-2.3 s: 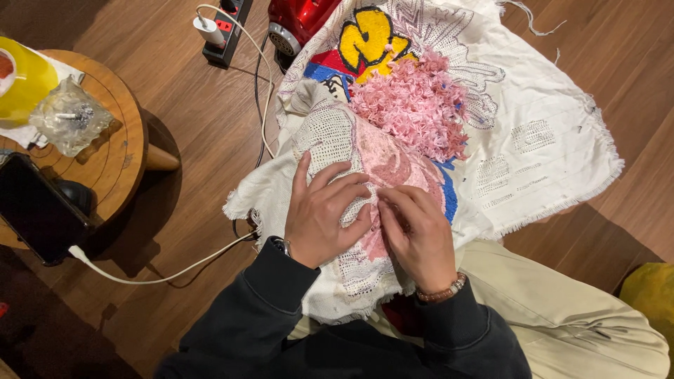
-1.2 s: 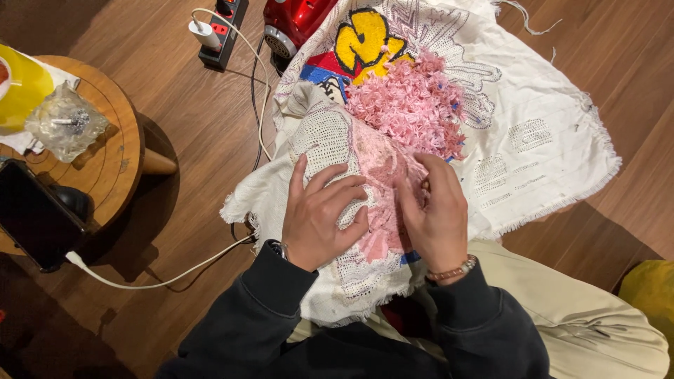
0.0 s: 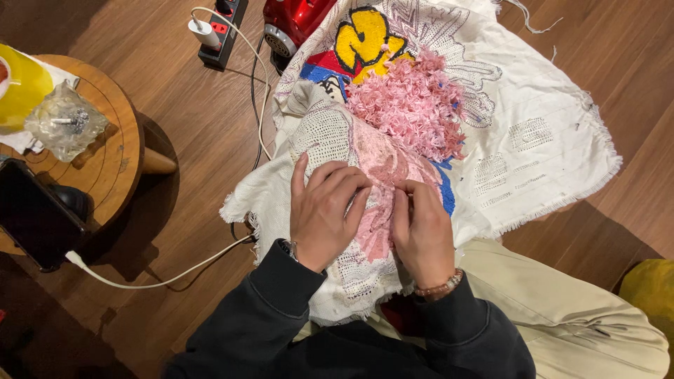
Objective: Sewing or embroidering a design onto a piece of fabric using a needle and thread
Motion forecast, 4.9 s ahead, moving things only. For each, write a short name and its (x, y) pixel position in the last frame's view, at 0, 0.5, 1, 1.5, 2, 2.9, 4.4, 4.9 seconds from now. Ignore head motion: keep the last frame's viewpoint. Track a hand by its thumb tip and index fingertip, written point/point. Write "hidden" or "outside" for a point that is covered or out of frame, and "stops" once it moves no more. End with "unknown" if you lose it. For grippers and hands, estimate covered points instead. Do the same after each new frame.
thin needle tool: (405, 192) (377, 191) (381, 196) (384, 201) (384, 201) (379, 195) (385, 202) (381, 194)
right hand: (398, 195)/(397, 191) (375, 196)/(378, 196) (412, 175)/(416, 165) (385, 213)/(381, 202) (387, 210)/(380, 198) (380, 208)/(378, 195) (387, 211)/(380, 201) (384, 205)/(378, 195)

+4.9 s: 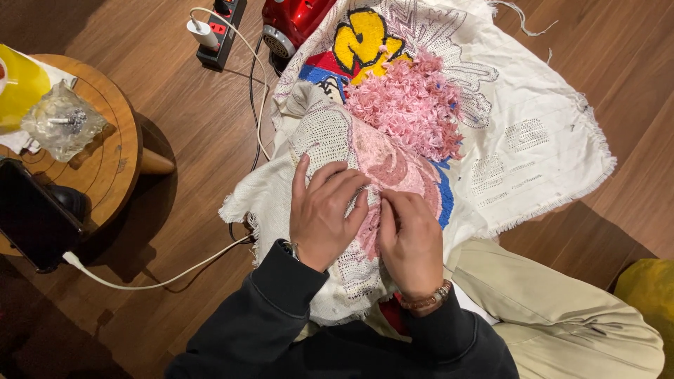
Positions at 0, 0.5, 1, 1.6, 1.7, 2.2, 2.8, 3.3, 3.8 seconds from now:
thin needle tool: (381, 195) (392, 198) (384, 191) (400, 209) (403, 210) (430, 197) (394, 199) (427, 188) (398, 205)
right hand: (384, 205)/(378, 195) (392, 201)/(388, 192) (370, 199)/(382, 180) (383, 193)/(385, 196) (383, 194)/(386, 197) (407, 179)/(413, 175) (379, 197)/(382, 198) (406, 179)/(412, 173) (390, 209)/(392, 202)

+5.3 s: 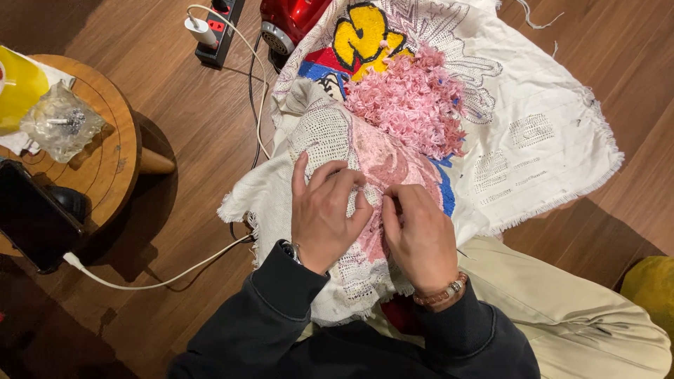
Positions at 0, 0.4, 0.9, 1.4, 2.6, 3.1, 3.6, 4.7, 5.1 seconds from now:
thin needle tool: (392, 199) (390, 198) (389, 197) (385, 195) (393, 203) (396, 197) (405, 200) (417, 189) (396, 202)
left hand: (359, 193)/(363, 183) (363, 193)/(369, 178) (367, 194)/(370, 185) (366, 192)/(369, 181) (356, 191)/(360, 187) (359, 193)/(371, 178) (361, 193)/(372, 179) (375, 201)/(371, 180) (376, 201)/(371, 180)
right hand: (387, 201)/(386, 198) (385, 202)/(385, 199) (385, 202)/(385, 199) (385, 197)/(384, 195) (387, 204)/(387, 202) (390, 198)/(389, 197) (395, 198)/(395, 196) (408, 186)/(408, 183) (388, 202)/(390, 202)

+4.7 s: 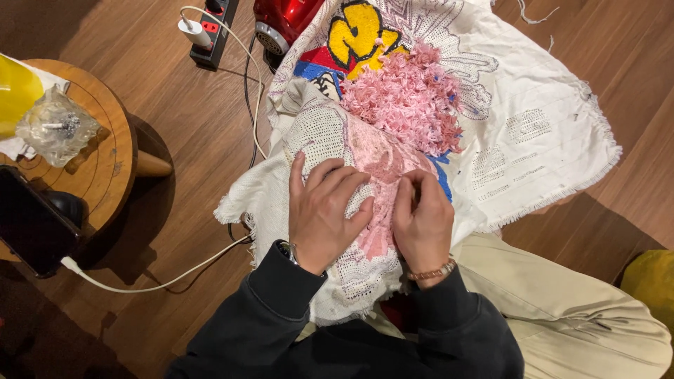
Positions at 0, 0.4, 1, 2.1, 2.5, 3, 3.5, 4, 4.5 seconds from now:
thin needle tool: (413, 186) (391, 199) (393, 200) (399, 204) (398, 204) (397, 202) (397, 201) (391, 196) (383, 194)
left hand: (371, 198)/(367, 178) (372, 198)/(367, 178) (372, 198)/(366, 179) (372, 193)/(372, 190) (375, 184)/(375, 181) (367, 173)/(369, 172) (360, 175)/(361, 168) (362, 200)/(368, 161) (362, 202)/(370, 160)
right hand: (404, 183)/(404, 180) (384, 199)/(386, 199) (383, 198)/(387, 199) (389, 200)/(389, 199) (388, 201)/(387, 199) (385, 198)/(385, 197) (385, 196)/(385, 195) (381, 194)/(382, 192) (367, 189)/(370, 186)

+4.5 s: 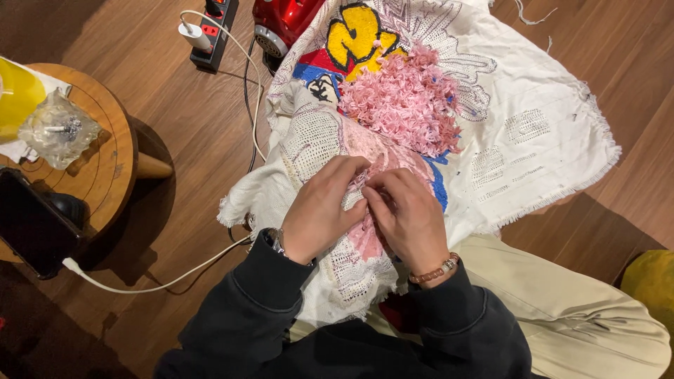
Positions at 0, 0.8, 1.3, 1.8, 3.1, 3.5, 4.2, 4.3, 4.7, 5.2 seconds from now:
thin needle tool: (382, 195) (433, 176) (413, 208) (389, 216) (396, 212) (391, 213) (396, 208) (396, 209) (407, 217) (401, 218)
left hand: (361, 203)/(369, 162) (370, 175)/(370, 176) (369, 220)/(371, 176) (372, 219)/(371, 170) (373, 217)/(372, 169) (375, 219)/(371, 170) (373, 217)/(371, 169) (373, 217)/(372, 170) (374, 219)/(373, 174) (381, 197)/(380, 194)
right hand: (366, 190)/(370, 187) (419, 177)/(421, 166) (400, 204)/(392, 189) (386, 221)/(381, 210) (387, 204)/(385, 201) (384, 210)/(382, 208) (388, 202)/(385, 203) (387, 202)/(385, 202) (393, 205)/(392, 203) (392, 213)/(389, 208)

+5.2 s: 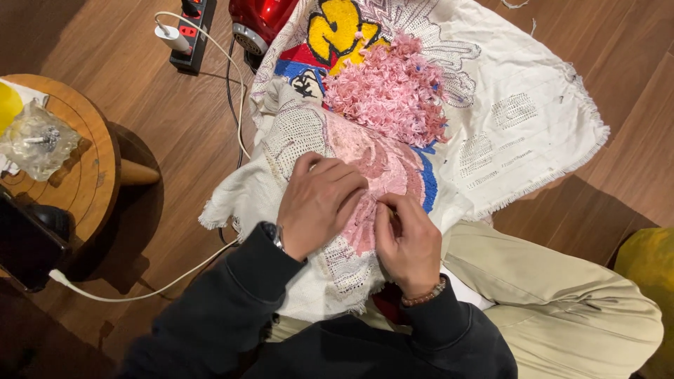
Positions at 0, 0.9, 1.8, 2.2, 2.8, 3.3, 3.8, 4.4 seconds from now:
thin needle tool: (390, 212) (403, 211) (425, 165) (388, 209) (384, 206) (389, 208) (386, 204) (396, 203)
left hand: (368, 191)/(368, 189) (364, 176)/(362, 173) (368, 213)/(372, 168) (372, 211)/(373, 166) stops
right hand: (380, 208)/(378, 203) (389, 204)/(390, 196) (401, 151)/(419, 131) (376, 207)/(379, 204) (378, 203)/(376, 204) (379, 200)/(380, 202) (375, 200)/(377, 203) (383, 192)/(383, 195)

